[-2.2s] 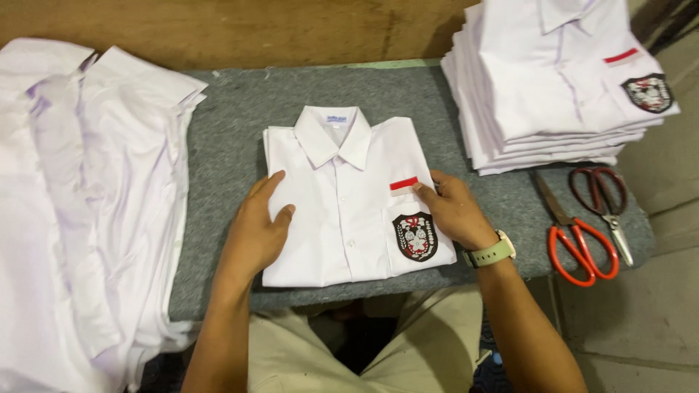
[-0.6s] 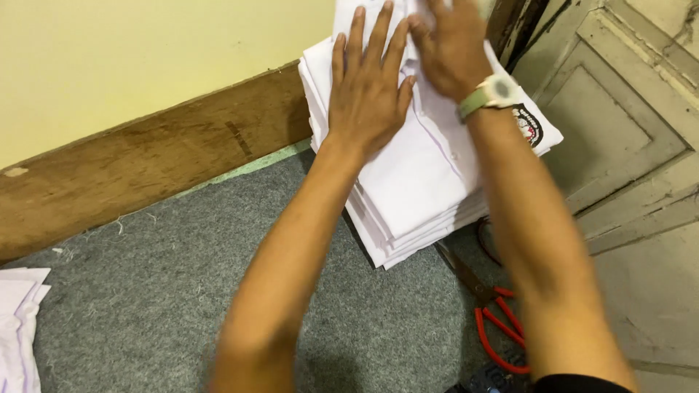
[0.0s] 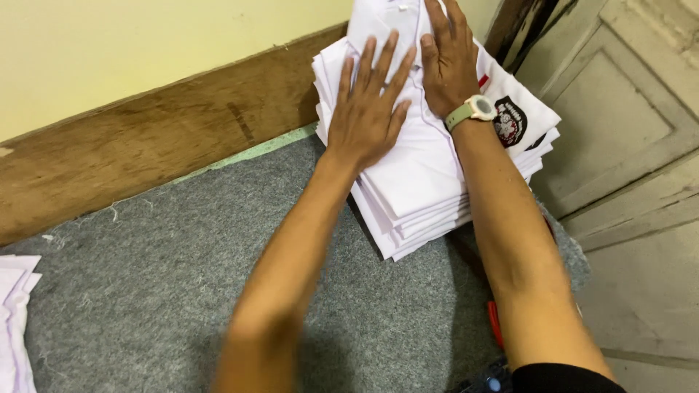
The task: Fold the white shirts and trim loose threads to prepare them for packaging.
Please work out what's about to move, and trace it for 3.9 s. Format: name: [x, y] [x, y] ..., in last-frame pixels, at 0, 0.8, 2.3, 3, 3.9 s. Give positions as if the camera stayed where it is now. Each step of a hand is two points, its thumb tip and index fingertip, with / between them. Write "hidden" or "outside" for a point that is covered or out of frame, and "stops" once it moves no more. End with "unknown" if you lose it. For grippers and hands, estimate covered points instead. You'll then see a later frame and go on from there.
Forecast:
folded white shirt with badge: [434, 126] [393, 140] stops
unfolded white collared shirt: [13, 311] [13, 311] [13, 311] outside outside
left hand: [407, 101]/[410, 53] [187, 258]/[169, 234] [183, 258]/[169, 228] [11, 311]/outside [241, 391]/[258, 375]
right hand: [426, 36]/outside [238, 260]/[233, 226] [237, 254]/[235, 218] [240, 257]/[236, 222] [239, 309]/[213, 298]

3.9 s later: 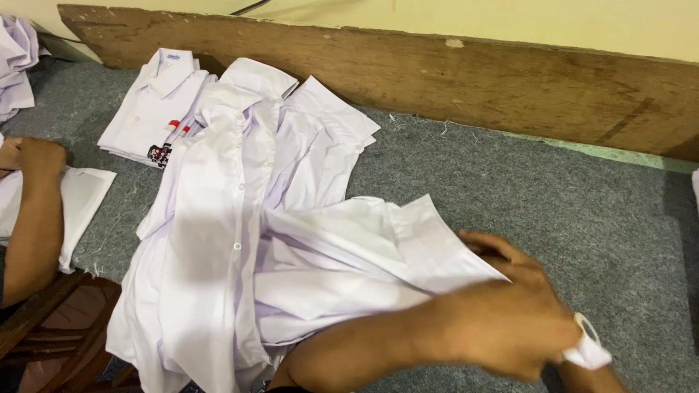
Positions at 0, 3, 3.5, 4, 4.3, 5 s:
unfolded white collared shirt: [349, 262] outside outside outside [513, 313] [503, 259]
left hand: [527, 343]/[537, 342] outside unknown

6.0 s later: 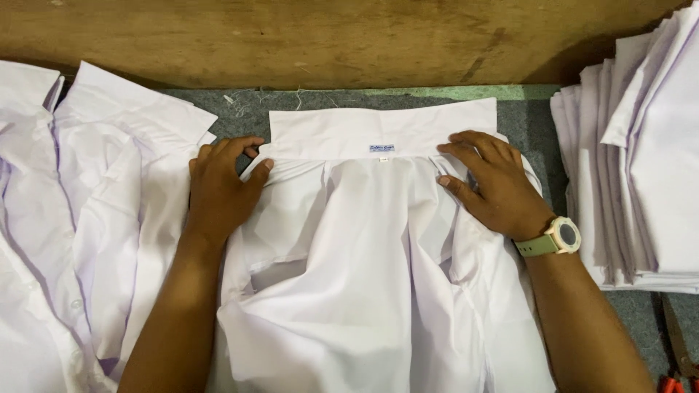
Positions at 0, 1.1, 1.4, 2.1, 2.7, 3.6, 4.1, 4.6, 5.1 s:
unfolded white collared shirt: [380, 264] [379, 276] [386, 277] [387, 277] [384, 279] [385, 277] [385, 276] [383, 279] [377, 283]
left hand: [267, 163]/[262, 144] [261, 162]/[260, 146] [257, 161]/[252, 138] [260, 161]/[265, 155] [242, 155]/[253, 154] [256, 162]/[266, 159] [247, 157]/[257, 158] [256, 165]/[266, 154] [258, 164]/[267, 152]
right hand: [443, 177]/[441, 150] [498, 138]/[467, 143] [476, 149]/[465, 146] [475, 151]/[467, 148] [475, 152]/[464, 149] [474, 152]/[465, 149] [474, 152]/[466, 149] [476, 156]/[465, 152] outside

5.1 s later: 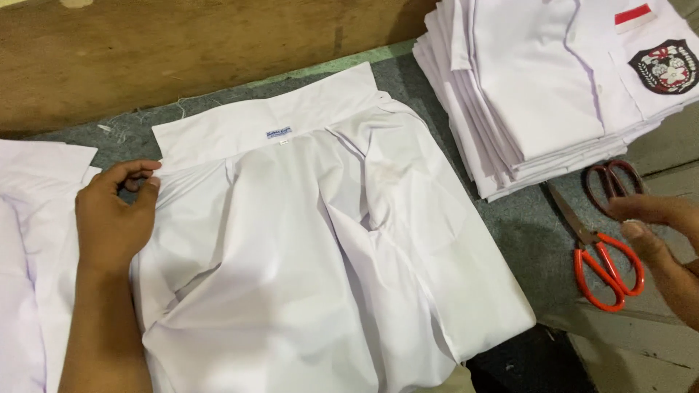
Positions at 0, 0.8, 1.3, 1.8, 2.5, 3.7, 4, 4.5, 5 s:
unfolded white collared shirt: [317, 262] [314, 261] [321, 250] [315, 253] [295, 226] [292, 220] stops
large red-handled scissors: [587, 240] [587, 240] [535, 245] [436, 253] [228, 168] [223, 161] stops
left hand: [151, 181]/[158, 167] [149, 183]/[157, 168] [147, 180]/[149, 164] [148, 176]/[148, 160] [152, 174]/[147, 158] [164, 180]/[155, 164] [166, 180]/[155, 164] [159, 177]/[151, 166] [146, 172]/[147, 172]
right hand: [624, 224]/[611, 205] [625, 234]/[628, 227] unknown

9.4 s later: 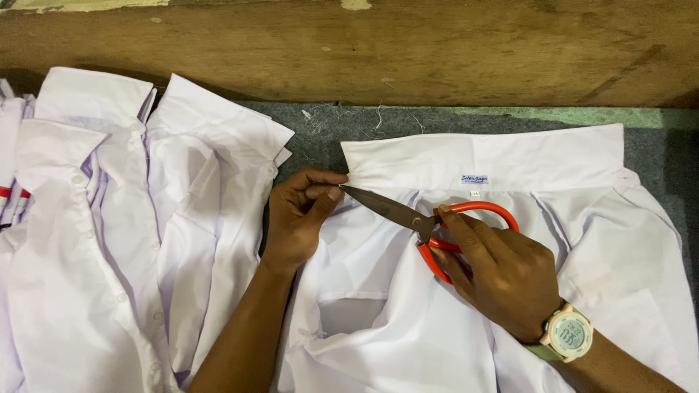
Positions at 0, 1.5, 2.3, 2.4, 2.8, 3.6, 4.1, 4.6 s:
large red-handled scissors: [426, 226] [426, 227] [426, 226] [426, 226] [426, 227] [521, 166] [514, 175] [507, 179]
left hand: [339, 189]/[344, 182] [343, 192]/[345, 180] [347, 194]/[348, 179] [348, 194]/[348, 179] [349, 195]/[348, 180] [345, 182]/[337, 160] [336, 183]/[331, 152] [345, 183]/[338, 166]
right hand: [435, 243]/[445, 210] [434, 243]/[445, 210] [432, 242]/[446, 211] [431, 243]/[446, 212] [434, 242]/[444, 211] [512, 194]/[508, 163] [517, 197]/[504, 171] [509, 203]/[500, 172]

